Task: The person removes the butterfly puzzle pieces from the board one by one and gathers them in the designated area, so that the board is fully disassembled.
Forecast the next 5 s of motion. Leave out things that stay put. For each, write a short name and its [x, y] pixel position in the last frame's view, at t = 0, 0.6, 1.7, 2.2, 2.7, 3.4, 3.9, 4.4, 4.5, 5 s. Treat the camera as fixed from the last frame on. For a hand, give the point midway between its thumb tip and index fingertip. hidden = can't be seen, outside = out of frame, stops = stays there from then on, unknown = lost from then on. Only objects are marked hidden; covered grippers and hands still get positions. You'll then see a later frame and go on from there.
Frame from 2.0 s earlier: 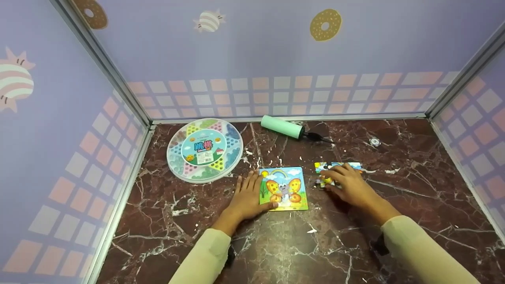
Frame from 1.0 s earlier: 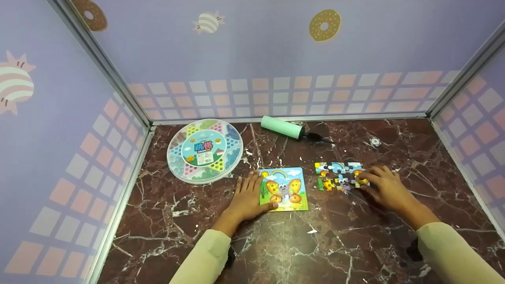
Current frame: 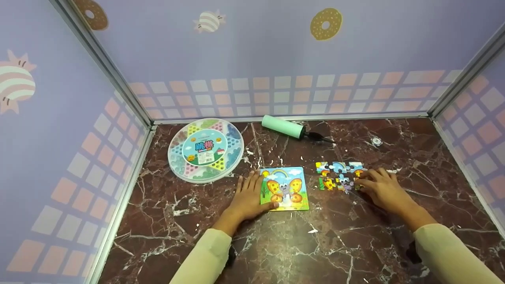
right hand: [354, 182] [354, 181] [319, 176] [289, 185] [269, 194] stops

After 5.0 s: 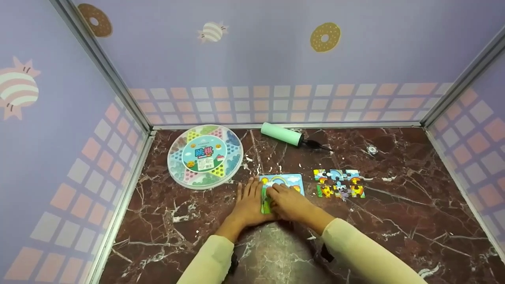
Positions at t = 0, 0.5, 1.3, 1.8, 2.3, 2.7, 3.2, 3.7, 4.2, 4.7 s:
green corner puzzle piece: [267, 207] [268, 207] [271, 203] [287, 199] [305, 202] [318, 206] [325, 210] stops
right hand: [268, 198] [265, 197] [268, 192] [283, 190] [302, 191] [316, 196] [323, 200] [325, 201] stops

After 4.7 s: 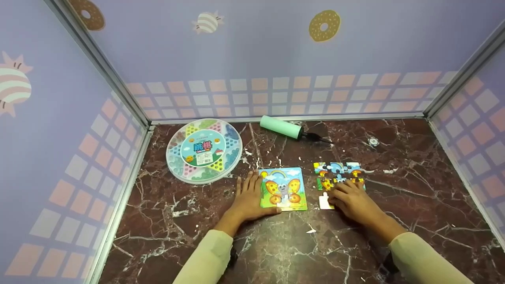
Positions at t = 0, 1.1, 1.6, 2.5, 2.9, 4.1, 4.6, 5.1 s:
butterfly lower body puzzle piece: [284, 204] [284, 204] [284, 204] [279, 202] [278, 201] [278, 200] [282, 197] [294, 196]
right hand: [326, 197] [309, 193] [287, 195] [277, 198] [277, 198] [275, 199] [283, 196] [295, 194]

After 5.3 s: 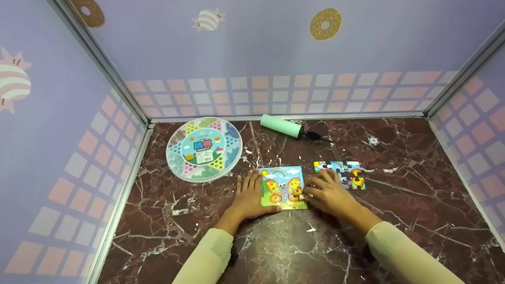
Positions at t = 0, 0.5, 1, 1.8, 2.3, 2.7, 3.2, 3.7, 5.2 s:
butterfly lower body puzzle piece: [299, 193] [314, 192] [329, 195] [339, 199] [341, 199] [341, 200] [344, 199] stops
right hand: [301, 192] [315, 192] [329, 194] [339, 198] [340, 199] [340, 199] [320, 194] [294, 193] [285, 195]

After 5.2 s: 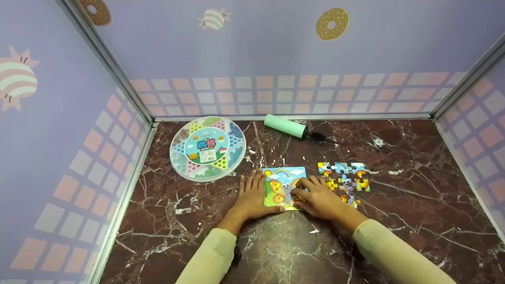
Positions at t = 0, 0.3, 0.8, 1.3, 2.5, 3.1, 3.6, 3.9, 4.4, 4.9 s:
green corner puzzle piece with orange wing: [297, 201] [297, 200] [297, 200] [297, 200] [303, 199] [323, 197] [340, 198] [350, 198] [366, 200] [367, 202]
right hand: [288, 195] [288, 196] [288, 196] [289, 197] [296, 196] [313, 192] [329, 193] [339, 194] [356, 195] [359, 199]

